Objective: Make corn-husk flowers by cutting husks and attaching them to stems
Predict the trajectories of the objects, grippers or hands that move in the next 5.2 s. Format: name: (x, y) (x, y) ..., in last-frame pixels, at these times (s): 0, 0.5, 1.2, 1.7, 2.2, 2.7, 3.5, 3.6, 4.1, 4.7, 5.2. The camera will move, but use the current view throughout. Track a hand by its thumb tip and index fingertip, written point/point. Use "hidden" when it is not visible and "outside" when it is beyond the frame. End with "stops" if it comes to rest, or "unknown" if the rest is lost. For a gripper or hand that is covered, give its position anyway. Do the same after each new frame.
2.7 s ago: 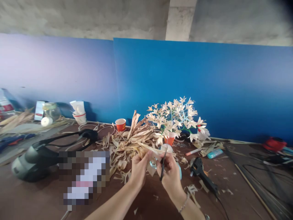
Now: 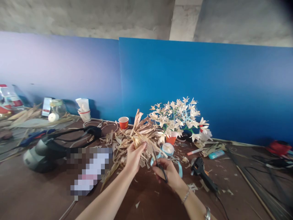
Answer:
black-handled scissors: (158, 164) (158, 164) (159, 167) (160, 167) (162, 169) stops
right hand: (152, 167)/(154, 168) (152, 168)/(154, 169) (153, 171)/(155, 170) (153, 171)/(155, 169) (155, 172)/(157, 172) (155, 173)/(158, 174) (155, 173)/(156, 172) (155, 173)/(156, 172) (156, 176)/(156, 172) stops

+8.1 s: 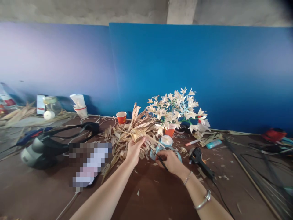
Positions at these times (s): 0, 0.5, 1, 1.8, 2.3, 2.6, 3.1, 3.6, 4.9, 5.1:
pale corn husk piece: (140, 135) (140, 136) (141, 137) (143, 138) (145, 139) (145, 139) (144, 139) (138, 137) (139, 144) (137, 140)
right hand: (157, 162)/(157, 164) (156, 162)/(156, 163) (155, 162)/(155, 162) (158, 163)/(158, 163) (158, 164)/(158, 164) (159, 165)/(159, 165) (159, 167)/(158, 165) (156, 165)/(156, 164) (150, 156)/(152, 159) (150, 158)/(152, 159)

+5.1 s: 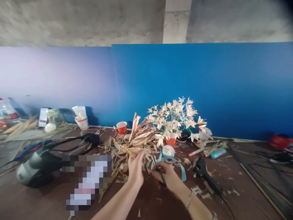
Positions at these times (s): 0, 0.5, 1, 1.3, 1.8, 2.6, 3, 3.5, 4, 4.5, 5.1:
black-handled scissors: (157, 169) (162, 166) (166, 164) (166, 164) (156, 171) (157, 169) (156, 169) (157, 169) (158, 168) (159, 169) (160, 171)
pale corn husk piece: (138, 152) (145, 151) (153, 156) (151, 156) (137, 147) (139, 147) (139, 147) (139, 147) (140, 147) stops
left hand: (144, 151)/(140, 152) (150, 153)/(150, 155) (157, 158)/(156, 158) (157, 155)/(155, 156) (140, 144)/(136, 150) (145, 147)/(143, 152) (144, 147)/(142, 151) (144, 147)/(142, 150) (144, 146)/(142, 152) (145, 147)/(142, 152) (146, 148)/(142, 153)
right hand: (151, 171)/(154, 172) (160, 166)/(160, 157) (162, 164)/(162, 160) (160, 164)/(161, 162) (149, 178)/(152, 177) (152, 172)/(153, 174) (152, 172)/(153, 175) (152, 172)/(154, 173) (154, 173)/(156, 174) (156, 175)/(157, 176) (155, 177)/(158, 178)

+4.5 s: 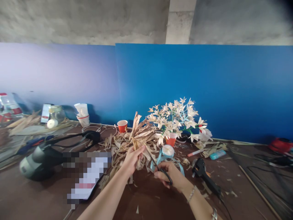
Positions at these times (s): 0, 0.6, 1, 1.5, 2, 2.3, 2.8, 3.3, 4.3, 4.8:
black-handled scissors: (158, 168) (159, 170) (159, 170) (159, 172) (159, 174) (158, 173) (158, 173) (159, 173) (161, 169) (162, 169)
right hand: (155, 174)/(156, 174) (155, 175)/(157, 177) (155, 176)/(156, 177) (156, 178)/(157, 178) (156, 182)/(156, 182) (156, 181)/(157, 180) (156, 180)/(157, 180) (155, 179)/(157, 179) (155, 174)/(158, 175) (154, 174)/(158, 174)

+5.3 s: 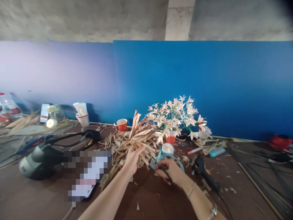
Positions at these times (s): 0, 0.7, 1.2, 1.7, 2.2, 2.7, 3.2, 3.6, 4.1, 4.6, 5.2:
black-handled scissors: (160, 167) (161, 168) (162, 169) (162, 169) (162, 170) (161, 170) (165, 163) (161, 163) (162, 166) (162, 164) (169, 161)
pale corn husk piece: (139, 147) (139, 144) (142, 146) (142, 147) (142, 147) (142, 147) (142, 148) (148, 153) (144, 147) (147, 148) (143, 147)
left hand: (146, 147)/(144, 146) (144, 147)/(143, 145) (146, 149)/(145, 148) (146, 151)/(145, 149) (146, 151)/(145, 150) (146, 152)/(145, 150) (146, 148)/(144, 147) (155, 153)/(153, 155) (148, 148)/(146, 150) (152, 152)/(149, 153) (150, 147)/(148, 149)
right hand: (154, 172)/(158, 173) (158, 174)/(159, 175) (158, 176)/(159, 176) (159, 177)/(159, 177) (159, 177)/(159, 177) (159, 177)/(160, 178) (158, 166)/(159, 162) (158, 163)/(157, 157) (158, 166)/(157, 162) (156, 167)/(157, 159) (163, 159)/(164, 154)

